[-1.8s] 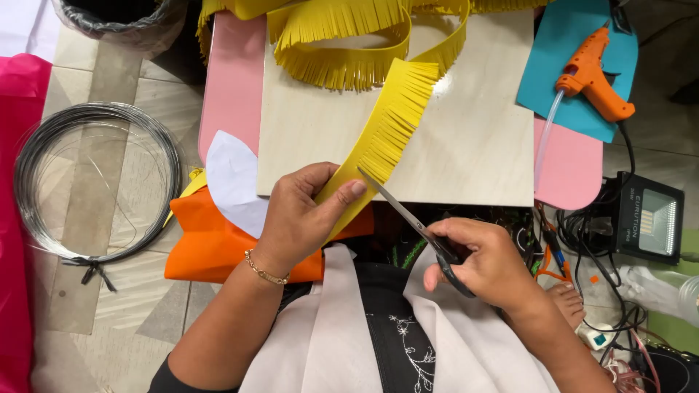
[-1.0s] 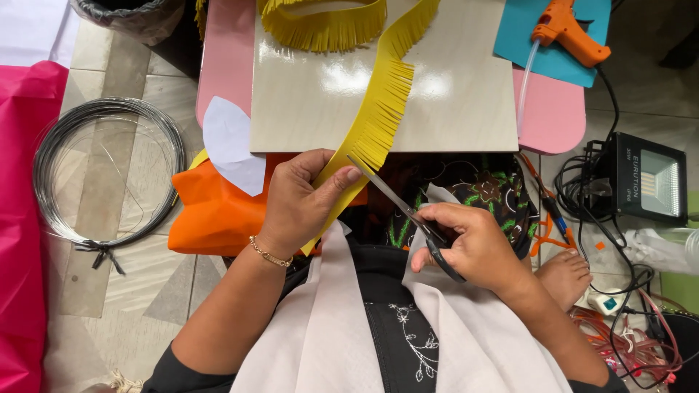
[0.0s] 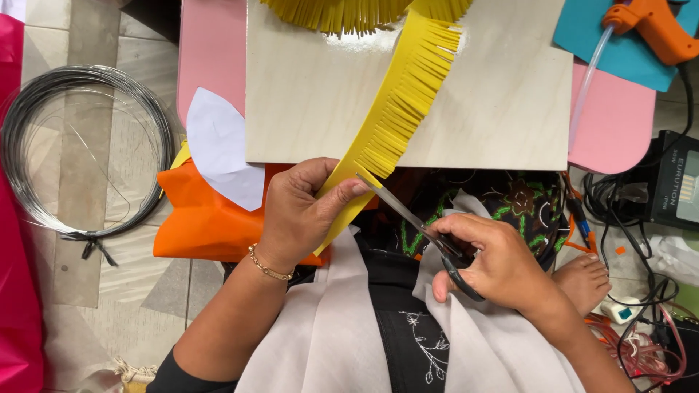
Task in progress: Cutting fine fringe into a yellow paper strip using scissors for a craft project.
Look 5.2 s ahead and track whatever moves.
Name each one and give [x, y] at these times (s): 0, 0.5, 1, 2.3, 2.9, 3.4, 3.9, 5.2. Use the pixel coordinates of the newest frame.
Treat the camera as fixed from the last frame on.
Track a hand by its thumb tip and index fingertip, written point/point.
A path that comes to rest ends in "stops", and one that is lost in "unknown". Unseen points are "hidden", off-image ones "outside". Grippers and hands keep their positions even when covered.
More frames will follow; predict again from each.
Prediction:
yellow fringed paper strip: [400, 100] [394, 102] [385, 103] [397, 108] [395, 108] [397, 108] [396, 110] [387, 100]
left hand: [365, 180]/[357, 175] [365, 198]/[358, 185] [354, 180]/[350, 180] [367, 189]/[357, 190] [363, 189]/[354, 188] [368, 191]/[355, 189] [363, 202]/[355, 187] [353, 194]/[349, 178]
right hand: [422, 301]/[430, 237] [418, 280]/[431, 242] [420, 305]/[430, 242] [418, 295]/[433, 246] [424, 304]/[436, 246] [423, 311]/[432, 249] [442, 294]/[434, 246] [443, 299]/[444, 243]

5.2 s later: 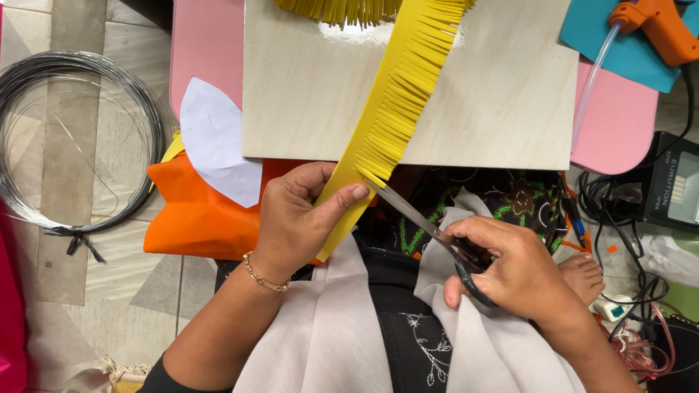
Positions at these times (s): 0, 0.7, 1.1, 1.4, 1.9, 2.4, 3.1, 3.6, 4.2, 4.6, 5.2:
yellow fringed paper strip: [398, 98] [408, 102] [400, 98] [384, 96] [411, 95] [400, 95] [408, 98] [401, 96] [407, 101] stops
left hand: [361, 192]/[357, 176] [370, 197]/[367, 181] [375, 192]/[367, 188] [369, 183]/[358, 177] [378, 195]/[367, 184] [365, 180]/[360, 175] [369, 185]/[366, 185] [368, 185]/[365, 185] [369, 189]/[366, 184] [369, 184]/[366, 178] [374, 184]/[371, 182]
right hand: [447, 299]/[450, 242] [438, 294]/[448, 239] [429, 282]/[442, 245] [432, 304]/[445, 245] [429, 281]/[443, 243] [430, 300]/[442, 239] [430, 295]/[444, 240] [427, 289]/[441, 245] [432, 305]/[440, 245] [428, 291]/[441, 247] [425, 291]/[437, 242]

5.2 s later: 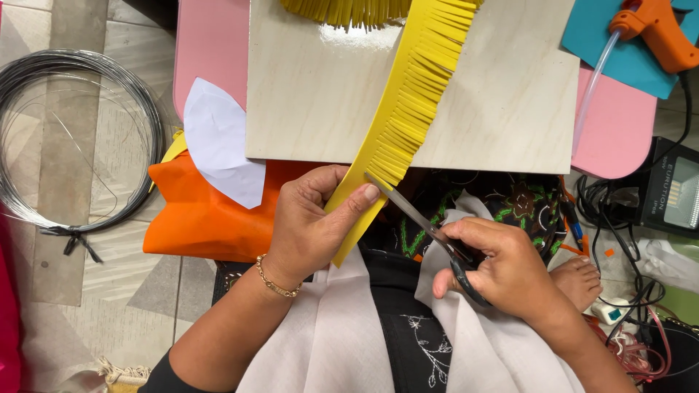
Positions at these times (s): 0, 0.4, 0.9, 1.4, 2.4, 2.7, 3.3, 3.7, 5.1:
yellow fringed paper strip: [411, 103] [409, 100] [408, 103] [406, 98] [403, 98] [394, 99] [403, 98] [399, 98] [376, 91]
left hand: [377, 186]/[373, 183] [374, 183]/[368, 183] [376, 187]/[367, 186] [374, 189]/[371, 184] [366, 182]/[361, 181] [365, 179]/[360, 181] [368, 180]/[365, 179] [369, 177]/[362, 184] [359, 169]/[351, 171]

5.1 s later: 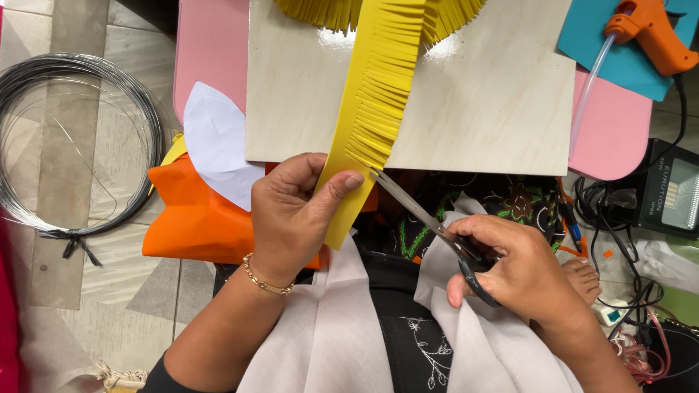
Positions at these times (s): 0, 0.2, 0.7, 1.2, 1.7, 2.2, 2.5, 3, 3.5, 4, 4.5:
yellow fringed paper strip: [377, 92] [402, 98] [404, 101] [418, 98] [390, 92] [408, 99] [402, 99] [379, 92] [411, 99] [400, 98] [419, 103]
left hand: [360, 169]/[352, 171] [375, 182]/[362, 183] [383, 191]/[373, 187] [367, 181]/[362, 180] [355, 168]/[354, 172] [368, 177]/[364, 182] [371, 179]/[368, 186] [351, 163]/[350, 167] [372, 179]/[368, 183] [369, 178]/[365, 181] [372, 191]/[368, 181]
right hand: [436, 301]/[449, 243] [435, 301]/[447, 244] [433, 290]/[445, 251] [433, 302]/[449, 242] [433, 297]/[449, 241] [432, 292]/[448, 243] [433, 292]/[446, 251] [437, 310]/[445, 248] [433, 305]/[443, 246] [436, 295]/[447, 251] [447, 311]/[450, 245]

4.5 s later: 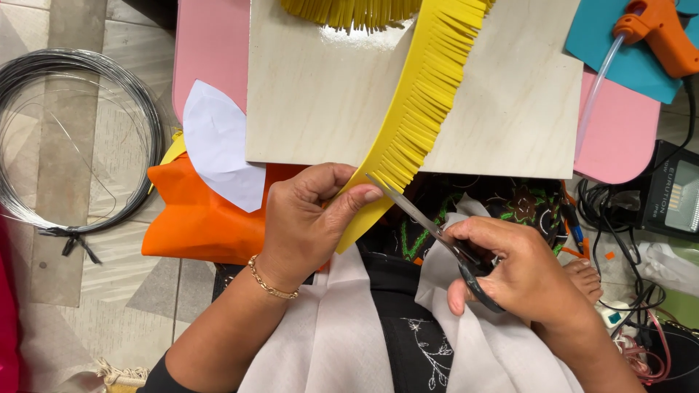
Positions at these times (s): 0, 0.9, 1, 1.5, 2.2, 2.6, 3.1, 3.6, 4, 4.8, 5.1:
yellow fringed paper strip: [422, 103] [398, 99] [413, 101] [417, 108] [407, 109] [424, 110] [408, 111] [395, 108] [416, 110] [384, 103] [388, 106]
left hand: [372, 191]/[368, 181] [360, 197]/[360, 182] [360, 195]/[359, 183] [355, 203]/[359, 193] [345, 203]/[350, 201] [350, 206]/[352, 205] [345, 204]/[352, 189] [347, 205]/[354, 195] [350, 200]/[356, 190] [343, 193]/[342, 180] [342, 196]/[342, 180]
right hand: [446, 312]/[450, 245] [449, 302]/[454, 247] [453, 302]/[452, 253] [451, 310]/[455, 251] [465, 306]/[454, 250] [461, 312]/[458, 252] [455, 325]/[453, 256] [446, 313]/[448, 258] [451, 326]/[451, 254] [457, 318]/[458, 255] [457, 324]/[455, 258]

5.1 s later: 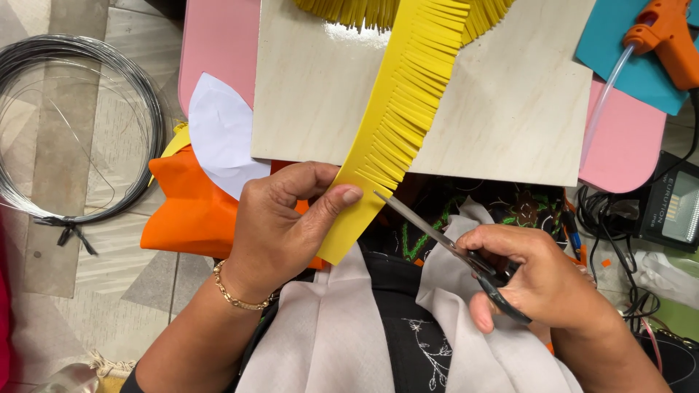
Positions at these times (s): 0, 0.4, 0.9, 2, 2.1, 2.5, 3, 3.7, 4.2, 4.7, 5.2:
yellow fringed paper strip: [405, 105] [417, 109] [427, 109] [439, 106] [423, 102] [427, 104] [420, 103] [437, 102] [443, 90] [429, 28] [440, 8]
black-handled scissors: [459, 251] [457, 250] [458, 249] [457, 244] [456, 244] [457, 243] [454, 238] [459, 242] [459, 235] [445, 209] [447, 200]
left hand: [355, 195]/[354, 179] [365, 199]/[368, 191] [365, 201]/[368, 193] [361, 202]/[363, 186] [359, 199]/[359, 183] [361, 201]/[361, 184] [359, 195]/[358, 181] [367, 197]/[369, 181] [370, 184]/[372, 168] [351, 138]/[351, 127] [354, 112]/[350, 117]
right hand: [462, 327]/[461, 261] [463, 325]/[459, 258] [461, 321]/[459, 257] [461, 319]/[461, 254] [460, 319]/[459, 256] [458, 317]/[458, 255] [457, 318]/[459, 251] [459, 316]/[461, 252] [456, 307]/[459, 251] [451, 282]/[449, 224] [437, 258]/[439, 210]

